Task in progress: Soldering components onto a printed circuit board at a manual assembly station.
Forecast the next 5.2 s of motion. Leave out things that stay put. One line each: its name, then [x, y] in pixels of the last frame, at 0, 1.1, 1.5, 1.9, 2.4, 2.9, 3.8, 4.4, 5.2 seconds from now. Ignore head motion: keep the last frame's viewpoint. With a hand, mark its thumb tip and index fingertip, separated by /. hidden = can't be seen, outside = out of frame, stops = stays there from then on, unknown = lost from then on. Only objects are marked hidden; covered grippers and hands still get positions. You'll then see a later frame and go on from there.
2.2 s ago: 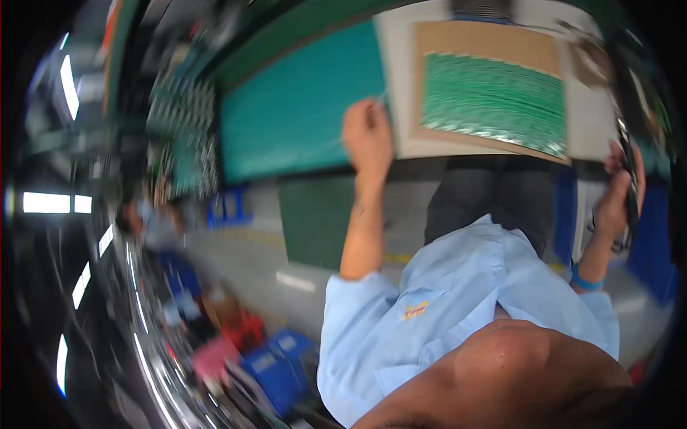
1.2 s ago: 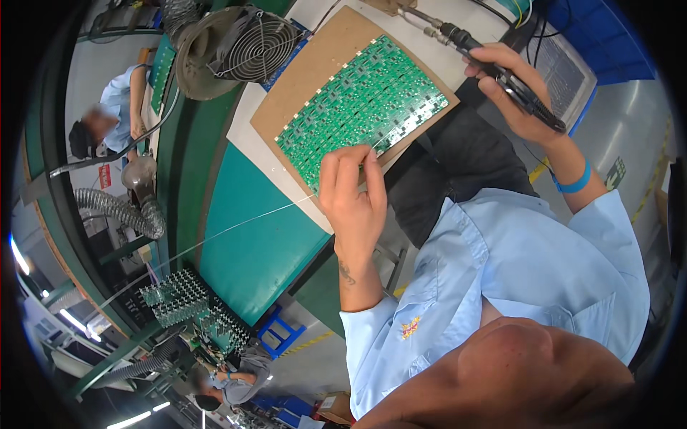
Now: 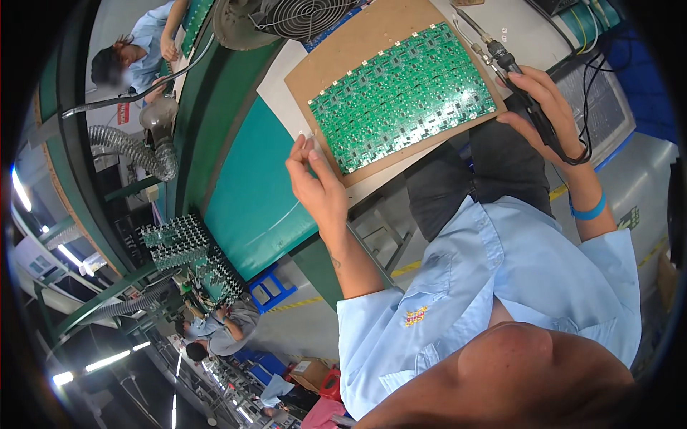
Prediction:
black soldering iron: [513, 77] [526, 74] [559, 96] [568, 131] [520, 87] [510, 88] [523, 88] [543, 90] [559, 25]
thin solder wire: [284, 216] [297, 213] [310, 130] [305, 102] [299, 132] [360, 130] [354, 135] [325, 162] [294, 160]
green circuit board panel: [401, 99] [411, 73] stops
brown cardboard sheet: [392, 88] [408, 61] stops
left hand: [315, 153]/[313, 149] [356, 150]/[350, 144] [451, 110]/[456, 101] [455, 98]/[459, 88] [420, 103]/[426, 93] [457, 110]/[462, 106] [455, 119]/[461, 115] [418, 111]/[423, 106] [426, 116]/[429, 109]
right hand: [506, 116]/[506, 75] [512, 112]/[515, 68] [560, 130]/[564, 95] [569, 162]/[570, 129] [515, 113]/[515, 79] [505, 119]/[512, 78] [512, 121]/[524, 83] [533, 107]/[538, 77] [522, 14]/[516, 3]

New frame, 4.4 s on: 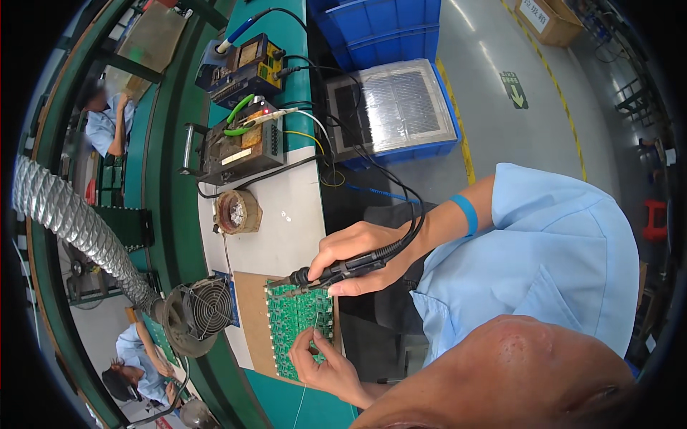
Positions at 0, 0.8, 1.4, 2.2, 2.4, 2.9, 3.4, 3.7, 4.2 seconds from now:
black soldering iron: [327, 275] [309, 170] [380, 254] [388, 271] [387, 274] stops
thin solder wire: [302, 400] [290, 408] [253, 370] [250, 368] [251, 369] [250, 367] [248, 366] [259, 378] [262, 382]
left hand: [315, 332]/[314, 328] [321, 331]/[317, 329] [324, 305]/[323, 306] [323, 306]/[322, 310] [322, 306]/[321, 310] [321, 304]/[318, 309] [320, 303]/[318, 305] [321, 300]/[318, 296] [322, 300]/[319, 295]
right hand: [336, 287]/[315, 278] [291, 199]/[284, 190] [407, 265]/[376, 259] [412, 282]/[383, 278] [410, 284]/[383, 281] [408, 286]/[383, 278] [407, 288]/[380, 281] stops

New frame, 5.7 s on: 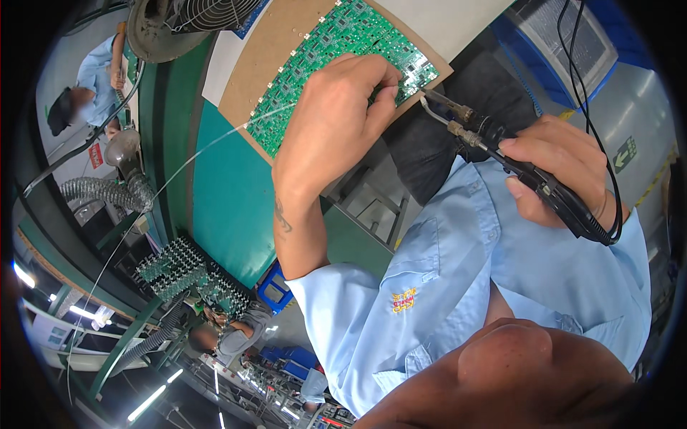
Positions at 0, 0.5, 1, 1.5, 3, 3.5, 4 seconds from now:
black soldering iron: [505, 146] [499, 143] [498, 144] [506, 146] [483, 152] [484, 154] [494, 155]
thin solder wire: [215, 142] [220, 156] [225, 175] [222, 163] stops
left hand: [381, 95]/[384, 88] [381, 94]/[386, 87] [387, 93]/[390, 84] [387, 90]/[391, 83] [376, 109]/[375, 104] [381, 106]/[381, 101] [379, 104]/[379, 97]
right hand: [512, 183]/[505, 148] [507, 179]/[498, 144] [505, 181]/[495, 145] [511, 181]/[502, 147] [491, 184]/[480, 154] [493, 185]/[481, 157] [503, 188]/[490, 158]

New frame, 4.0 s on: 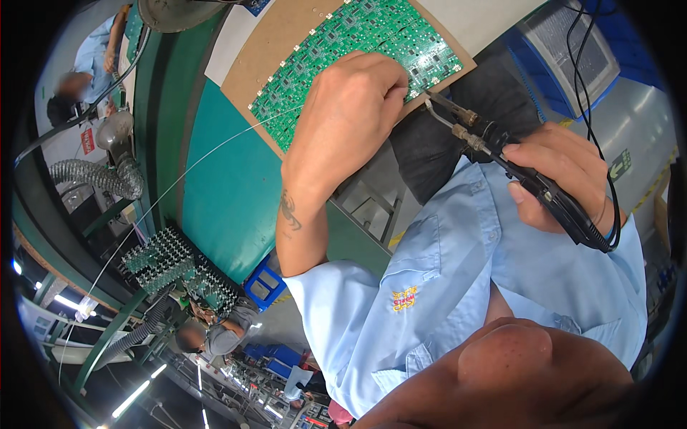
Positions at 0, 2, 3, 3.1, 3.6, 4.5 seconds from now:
black soldering iron: [508, 151] [484, 154] [531, 50] outside [519, 4] [491, 25]
thin solder wire: [223, 144] [216, 147] [215, 153] [227, 177] [251, 231] [267, 234]
green circuit board panel: [354, 56] [354, 56] [354, 56] [354, 56] [354, 56] [352, 73]
brown cardboard sheet: [346, 49] [346, 49] [346, 49] [346, 49] [346, 49] [341, 63]
left hand: [391, 94]/[393, 87] [388, 103]/[390, 100] [378, 104]/[381, 98] [362, 111]/[365, 101] [268, 163]/[265, 159] [289, 161]/[286, 158]
right hand: [514, 185]/[506, 153] [491, 184]/[481, 155] [522, 96]/[517, 53] outside [493, 19]/outside [485, 66]/[473, 31]

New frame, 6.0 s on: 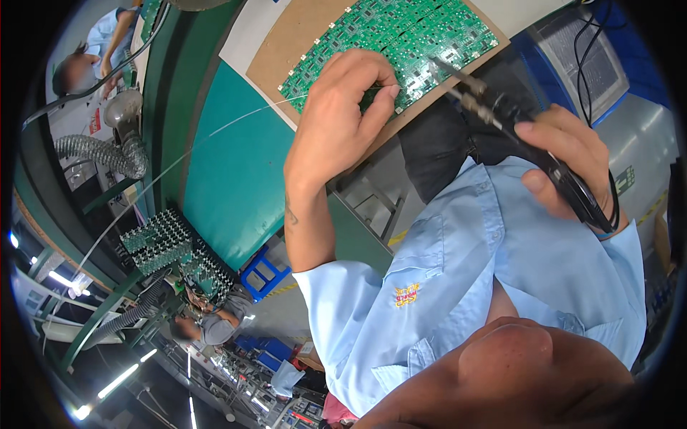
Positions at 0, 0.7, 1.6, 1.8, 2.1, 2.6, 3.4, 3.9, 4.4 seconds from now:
black soldering iron: [524, 129] [509, 143] [509, 143] [509, 144] [522, 147] [504, 149] [495, 146] [498, 147] [507, 148]
left hand: [387, 94]/[389, 91] [394, 98]/[393, 95] [401, 94]/[406, 89] [402, 95]/[406, 87] [400, 91]/[403, 86] [383, 102]/[386, 96] [393, 105]/[395, 100] [393, 98]/[396, 92] [393, 100]/[394, 93]
right hand: [518, 171]/[515, 129] [514, 179]/[507, 143] [513, 180]/[510, 143] [511, 178]/[508, 144] [517, 178]/[517, 143] [506, 182]/[504, 149] [496, 180]/[492, 147] [500, 179]/[495, 148] [506, 181]/[503, 147]

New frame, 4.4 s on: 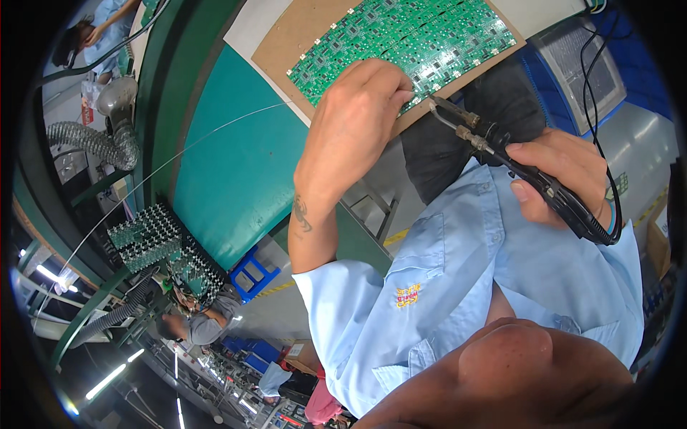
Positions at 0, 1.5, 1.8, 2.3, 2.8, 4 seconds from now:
black soldering iron: [512, 151] [553, 47] outside [548, 39] [513, 150] [486, 155]
thin solder wire: [220, 128] [225, 131] [249, 155] [211, 136] [215, 142] [221, 137]
left hand: [398, 99]/[400, 92] [383, 93]/[379, 89] [360, 106]/[355, 104] [361, 99]/[367, 93] [371, 110]/[370, 106] [381, 111]/[382, 104]
right hand: [510, 184]/[510, 150] [540, 67]/[538, 29] outside [533, 38]/outside [504, 175]/[500, 146] [484, 176]/[476, 155]

